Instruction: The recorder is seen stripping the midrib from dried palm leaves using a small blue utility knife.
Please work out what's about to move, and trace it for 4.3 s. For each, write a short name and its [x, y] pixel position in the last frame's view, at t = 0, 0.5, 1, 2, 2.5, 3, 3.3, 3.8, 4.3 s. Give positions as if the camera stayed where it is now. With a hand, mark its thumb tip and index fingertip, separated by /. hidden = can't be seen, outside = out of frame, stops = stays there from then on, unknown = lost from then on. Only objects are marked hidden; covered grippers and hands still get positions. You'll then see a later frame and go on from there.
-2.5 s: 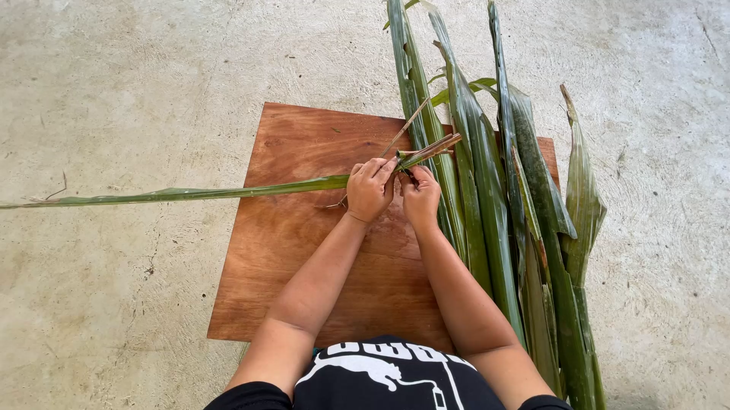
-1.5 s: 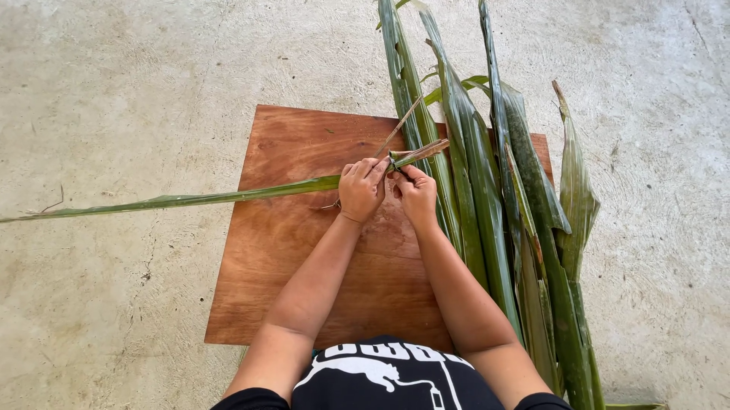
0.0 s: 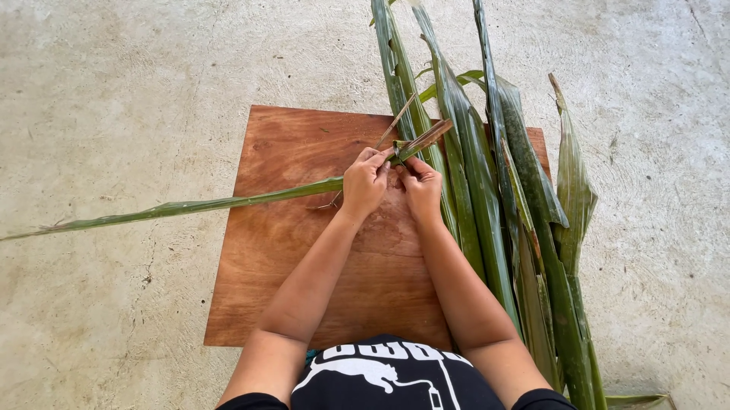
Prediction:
long green palm leaf: [234, 202] [234, 200] [229, 200] [228, 189] [228, 188] [238, 190] [253, 184] [248, 192] [242, 191]
small blue utility knife: [407, 169] [406, 167] hidden hidden hidden [417, 213] [417, 188] [418, 149] [412, 205]
right hand: [399, 168]/[396, 157] [400, 167]/[404, 148] [410, 165]/[406, 147] [401, 166]/[399, 139] [423, 151]/[423, 135] [396, 164]/[392, 145] [395, 165]/[391, 149] [416, 154]/[421, 135] [400, 161]/[393, 145]

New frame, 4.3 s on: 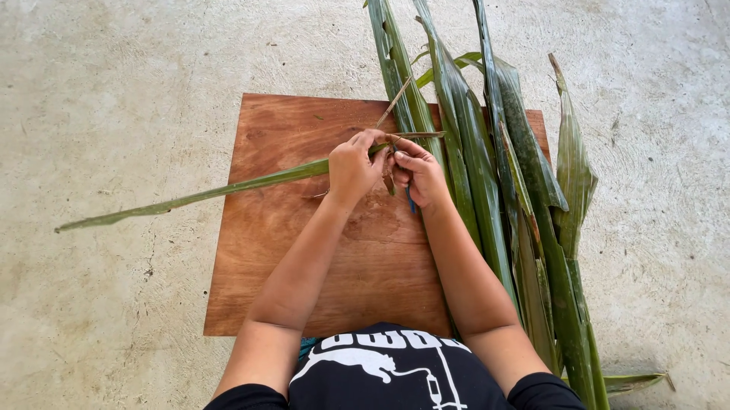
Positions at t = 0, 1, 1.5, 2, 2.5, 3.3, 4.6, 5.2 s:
long green palm leaf: [240, 187] [250, 186] [256, 189] [256, 185] [256, 166] [254, 185] stops
small blue utility knife: [411, 198] [415, 186] [413, 186] [411, 182] [411, 190] [410, 156] [406, 191] [397, 153]
left hand: [383, 148]/[381, 136] [391, 150]/[388, 145] [389, 156]/[391, 147] [377, 135]/[379, 131] [390, 152]/[394, 146] [385, 152]/[387, 144] [385, 134]/[381, 133] [384, 141]/[384, 147]
right hand: [398, 154]/[391, 138] [421, 138]/[424, 144] [416, 136]/[418, 141] [400, 149]/[397, 134] [398, 151]/[395, 144] [399, 151]/[398, 139] [399, 153]/[397, 139] [390, 156]/[393, 139]

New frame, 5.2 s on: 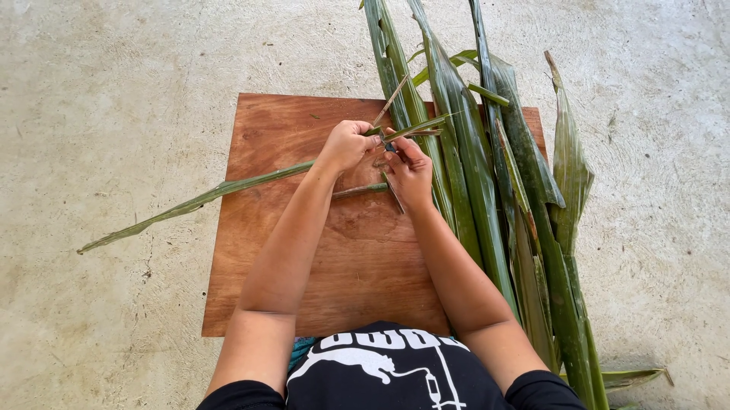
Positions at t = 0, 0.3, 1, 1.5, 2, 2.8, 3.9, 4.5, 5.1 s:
long green palm leaf: [251, 182] [250, 182] [247, 185] [235, 187] [236, 188] [235, 194] [237, 193] [239, 190] [232, 192]
small blue utility knife: [392, 150] [395, 152] [397, 149] [438, 162] [393, 149] [400, 134] [400, 134] [430, 142] [404, 162]
left hand: [379, 138]/[380, 144] [381, 141]/[380, 148] [379, 136]/[383, 141] [370, 144]/[369, 153] [379, 138]/[385, 138] [389, 133]/[393, 133] [388, 136]/[390, 131] [391, 145]/[392, 140] [380, 123]/[383, 129]
right hand: [385, 153]/[388, 137] [389, 153]/[389, 142] [390, 150]/[391, 136] [452, 126]/[459, 113] [388, 154]/[391, 132] [398, 139]/[402, 121] [398, 138]/[401, 120] [428, 114]/[432, 100] [395, 144]/[397, 119]

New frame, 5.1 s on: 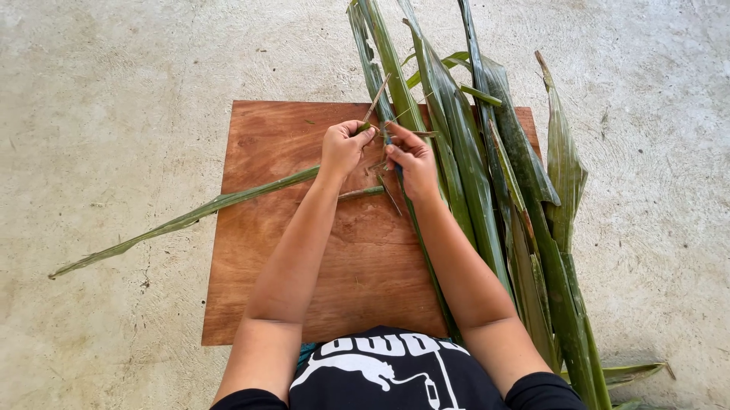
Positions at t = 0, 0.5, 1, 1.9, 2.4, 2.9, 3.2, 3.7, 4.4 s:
long green palm leaf: [226, 200] [221, 202] [223, 200] [245, 176] [249, 195] [243, 199] [241, 197] [227, 198] [227, 201]
small blue utility knife: [397, 166] [401, 158] [446, 137] [432, 163] [422, 166] [403, 179] stops
left hand: [372, 128]/[375, 134] [374, 135]/[376, 138] [372, 132]/[376, 134] [322, 158]/[323, 155] [387, 139]/[384, 129] [371, 139]/[371, 131] [372, 142]/[372, 130] [354, 137]/[361, 127] [379, 137]/[375, 132]
right hand: [388, 148]/[389, 124] [396, 134]/[398, 118] [455, 95]/[461, 83] [449, 122]/[449, 108] [433, 130]/[437, 110] [405, 142]/[402, 138] [403, 145]/[399, 139] [399, 148]/[398, 147] [407, 144]/[405, 138]

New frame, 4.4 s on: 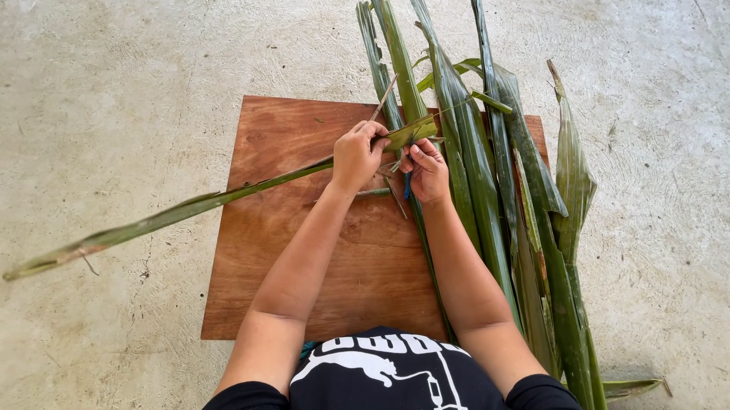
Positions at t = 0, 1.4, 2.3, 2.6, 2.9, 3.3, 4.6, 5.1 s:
long green palm leaf: [234, 195] [231, 192] [226, 200] [225, 200] [227, 203] [228, 205] [224, 204] [213, 204]
small blue utility knife: [407, 182] [404, 188] [405, 198] [402, 195] [406, 199] [407, 201] [406, 182] [437, 175]
left hand: [388, 138]/[384, 134] [375, 143]/[381, 131] [375, 149]/[379, 136] [379, 152]/[381, 140] [384, 152]/[384, 142] [382, 154]/[386, 145] [373, 159]/[376, 151] [366, 152]/[371, 148]
right hand: [415, 146]/[413, 141] [400, 153]/[398, 142] [393, 155]/[391, 146] [393, 153]/[389, 140] [396, 155]/[391, 140] [395, 157]/[392, 141] [407, 148]/[408, 143] [455, 140]/[457, 130]

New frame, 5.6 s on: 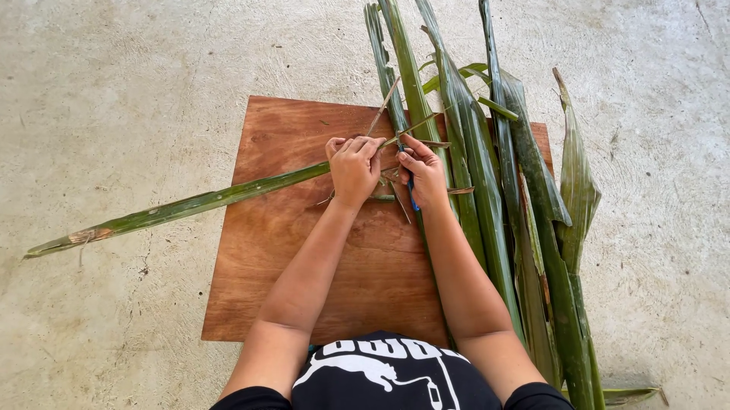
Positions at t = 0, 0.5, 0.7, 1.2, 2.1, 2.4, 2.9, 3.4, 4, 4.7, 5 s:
long green palm leaf: [219, 198] [228, 194] [230, 196] [226, 211] [234, 215] [236, 223] [229, 214] [232, 215] [229, 210] [247, 191] [253, 188]
small blue utility knife: [412, 191] [411, 150] [412, 149] [438, 184] [404, 140] [411, 132] [440, 168] [407, 136] [423, 183] [407, 193] [405, 191]
left hand: [378, 146]/[382, 140] [392, 149]/[390, 141] [383, 133]/[383, 145] [387, 143]/[388, 141] [394, 131]/[392, 127] [395, 134]/[393, 133] [389, 131]/[388, 127] [396, 136]/[395, 129] [395, 123]/[394, 119] [381, 140]/[385, 129] [381, 138]/[387, 123]
right hand: [402, 154]/[403, 135] [402, 152]/[406, 134] [406, 151]/[409, 133] [448, 133]/[454, 119] [397, 146]/[398, 127] [408, 135]/[411, 119] [446, 123]/[452, 109] [403, 137]/[403, 124] [429, 133]/[434, 119] [402, 154]/[399, 143] [399, 154]/[396, 138]

